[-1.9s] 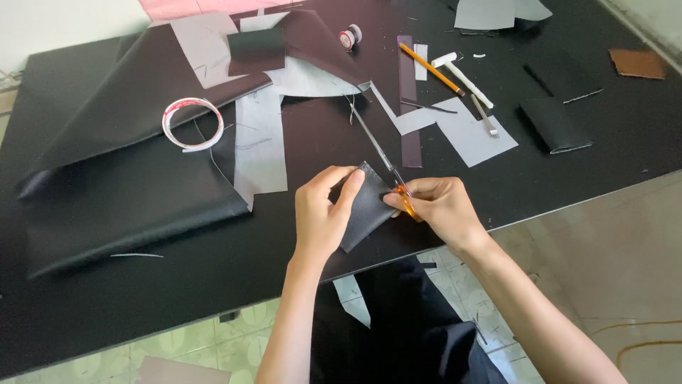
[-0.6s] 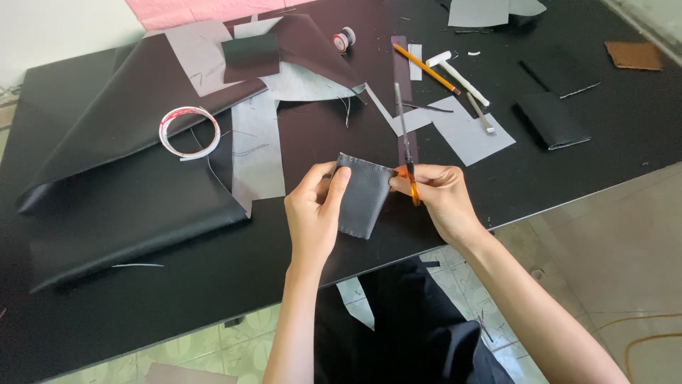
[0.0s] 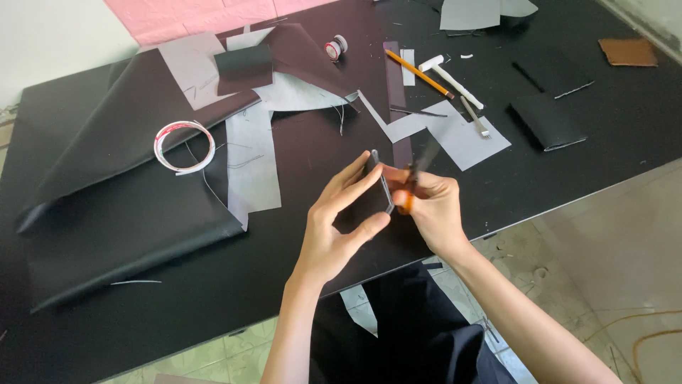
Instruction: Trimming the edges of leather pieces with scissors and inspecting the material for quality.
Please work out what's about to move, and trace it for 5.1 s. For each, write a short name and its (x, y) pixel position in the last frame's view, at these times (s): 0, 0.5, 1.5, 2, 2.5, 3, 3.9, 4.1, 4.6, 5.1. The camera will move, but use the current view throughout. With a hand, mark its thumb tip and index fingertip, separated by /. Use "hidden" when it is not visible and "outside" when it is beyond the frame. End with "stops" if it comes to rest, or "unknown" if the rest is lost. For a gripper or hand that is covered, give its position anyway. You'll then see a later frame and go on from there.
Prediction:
orange-handled scissors: (413, 176) (444, 164) (459, 216) (478, 203) (475, 207) (482, 202) (478, 198) (480, 168) (460, 163) (479, 160)
black stitched leather wallet: (380, 183) (355, 199) (371, 246) (341, 222) (352, 222) (357, 217) (355, 204) (366, 187) (352, 182) (336, 170)
left hand: (391, 215)/(381, 166) (313, 180)/(338, 160) (364, 202)/(361, 211) (374, 217)/(353, 201) (383, 213)/(363, 204) (395, 211)/(375, 203) (370, 175)/(343, 175) (349, 173)/(330, 176) (328, 171)/(320, 171) (295, 173)/(291, 169)
right hand: (373, 190)/(378, 172) (392, 171)/(389, 171) (401, 207)/(397, 208) (415, 210)/(393, 198) (405, 219)/(397, 214) (407, 211)/(401, 211) (406, 217)/(407, 217) (408, 177)/(414, 170) (390, 161)/(402, 155) (425, 138)/(424, 133)

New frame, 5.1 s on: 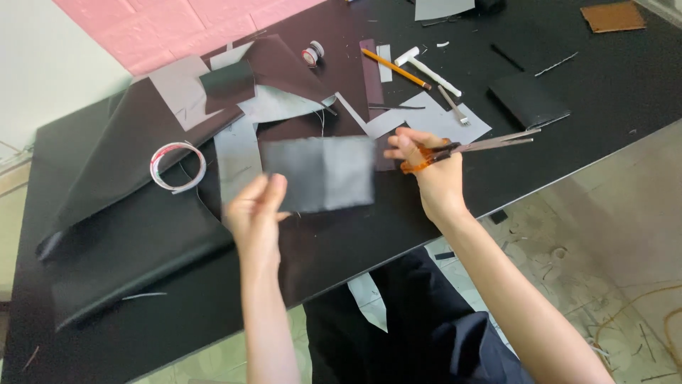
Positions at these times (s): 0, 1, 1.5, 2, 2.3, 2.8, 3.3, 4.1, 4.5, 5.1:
orange-handled scissors: (454, 150) (443, 150) (433, 154) (410, 175) (411, 169) (360, 167) (361, 192) (351, 200) stops
black stitched leather wallet: (319, 174) (342, 211) (343, 208) (310, 186) (316, 185) (296, 184) (281, 179) (287, 183) stops
left hand: (280, 182)/(277, 178) (308, 187)/(299, 184) (331, 191)/(302, 165) (286, 168)/(289, 162) (299, 174)/(295, 167) (306, 173)/(301, 182) (292, 167)/(290, 182) (297, 172)/(291, 179) (294, 174)/(291, 182) (296, 168)/(296, 185)
right hand: (397, 135)/(399, 129) (395, 159)/(380, 155) (382, 157)/(377, 151) (354, 195)/(351, 182) (350, 192)/(352, 189) (379, 189)/(378, 200) (366, 209)/(368, 222) (361, 212)/(368, 242) (351, 214)/(366, 243) (353, 212)/(363, 243)

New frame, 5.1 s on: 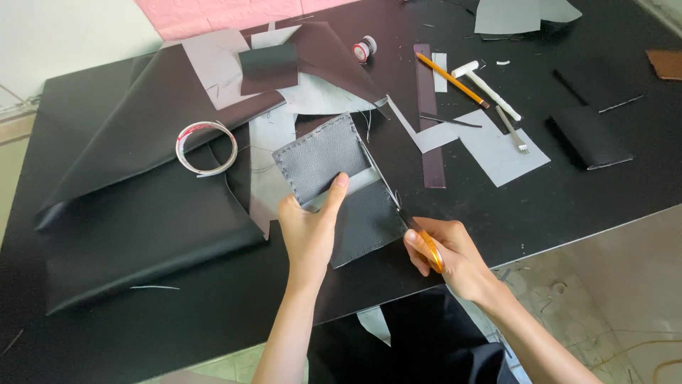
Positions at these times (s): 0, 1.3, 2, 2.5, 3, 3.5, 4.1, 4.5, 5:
orange-handled scissors: (403, 214) (407, 211) (407, 209) (405, 207) (404, 204) (407, 208) (413, 209) (411, 206) (412, 201)
black stitched leather wallet: (340, 190) (346, 190) (350, 193) (350, 193) (346, 192) (349, 194) (350, 193) stops
left hand: (352, 173)/(347, 190) (362, 173)/(352, 198) (359, 185)/(344, 194) (367, 177)/(350, 186) (359, 182)/(349, 193) (361, 181)/(352, 191) (359, 184)/(347, 188) (366, 179)/(355, 184) (368, 182)/(359, 193)

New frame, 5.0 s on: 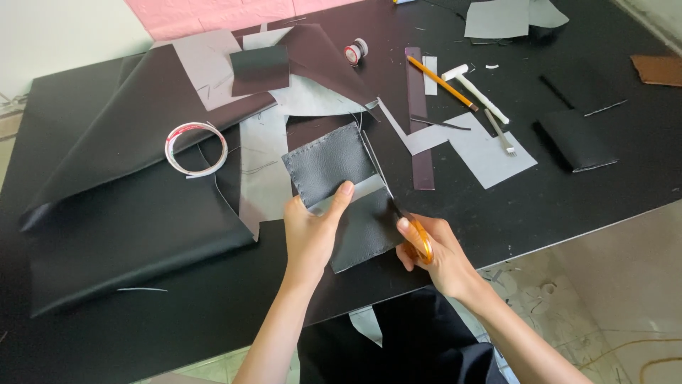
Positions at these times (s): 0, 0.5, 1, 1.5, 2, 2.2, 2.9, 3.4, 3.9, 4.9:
orange-handled scissors: (395, 203) (397, 197) (417, 179) (447, 204) stops
black stitched leather wallet: (344, 196) (351, 199) (336, 190) (340, 186) (339, 177) (340, 176) (347, 191) (350, 189) (333, 176) (371, 192)
left hand: (358, 183)/(349, 194) (362, 188)/(353, 199) (348, 180)/(341, 190) (328, 182)/(334, 179) (250, 180)/(300, 147) (252, 179)/(316, 151) (315, 182)/(322, 218) (314, 188)/(333, 214) (287, 183)/(315, 187) (364, 195)/(347, 159)
right hand: (399, 221)/(401, 257) (408, 213)/(402, 248) (426, 214)/(437, 216) (437, 194)/(434, 181) (382, 202)/(374, 209) (383, 202)/(375, 206) (355, 224)/(348, 220) (356, 228)/(358, 235) (367, 220)/(413, 158) (402, 186)/(380, 181)

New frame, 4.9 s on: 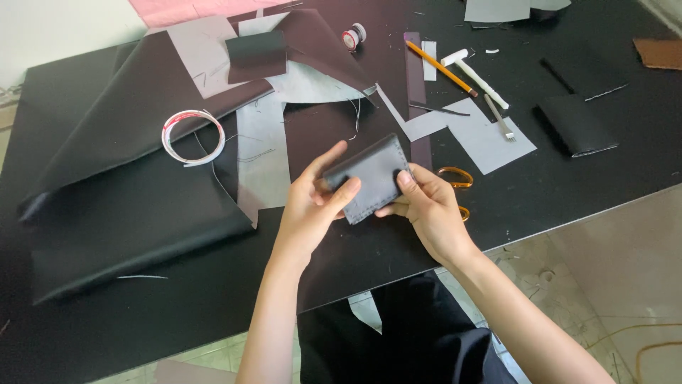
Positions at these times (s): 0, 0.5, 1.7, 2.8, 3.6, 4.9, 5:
black stitched leather wallet: (369, 178) (371, 177) (355, 207) (361, 186) (318, 158) (337, 169) (341, 172)
black folded leather wallet: (576, 126) (576, 126) (576, 126) (576, 126) (566, 114) (584, 132) (584, 132)
left hand: (362, 181)/(345, 145) (367, 188)/(358, 166) (353, 181)/(352, 170) (359, 178)/(344, 140) (278, 160)/(303, 147) (330, 178)/(310, 140) (336, 181)/(313, 138)
right hand: (400, 172)/(379, 168) (405, 171)/(381, 164) (369, 208)/(362, 194) (447, 163)/(398, 179) (560, 137)/(629, 116) (452, 169)/(430, 164) (417, 179)/(388, 177)

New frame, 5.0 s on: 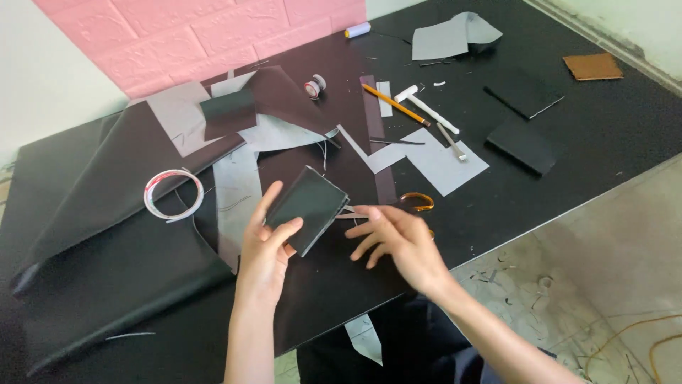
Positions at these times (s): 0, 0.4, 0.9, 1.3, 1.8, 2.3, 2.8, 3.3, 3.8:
black stitched leather wallet: (308, 210) (318, 213) (328, 219) (327, 222) (341, 212) (320, 200) (322, 208) (322, 208) (322, 202)
left hand: (303, 220)/(281, 183) (266, 201)/(292, 182) (314, 228)/(304, 184) (317, 234)/(302, 182) (306, 229)/(310, 184) (292, 207)/(301, 199) (289, 210)/(293, 208) stops
right hand: (374, 210)/(353, 209) (365, 204)/(345, 208) (375, 203)/(345, 214) (368, 213)/(350, 212) (390, 202)/(351, 211) (363, 220)/(345, 224) (357, 235)/(340, 216) (359, 236)/(339, 216) (356, 237)/(338, 223)

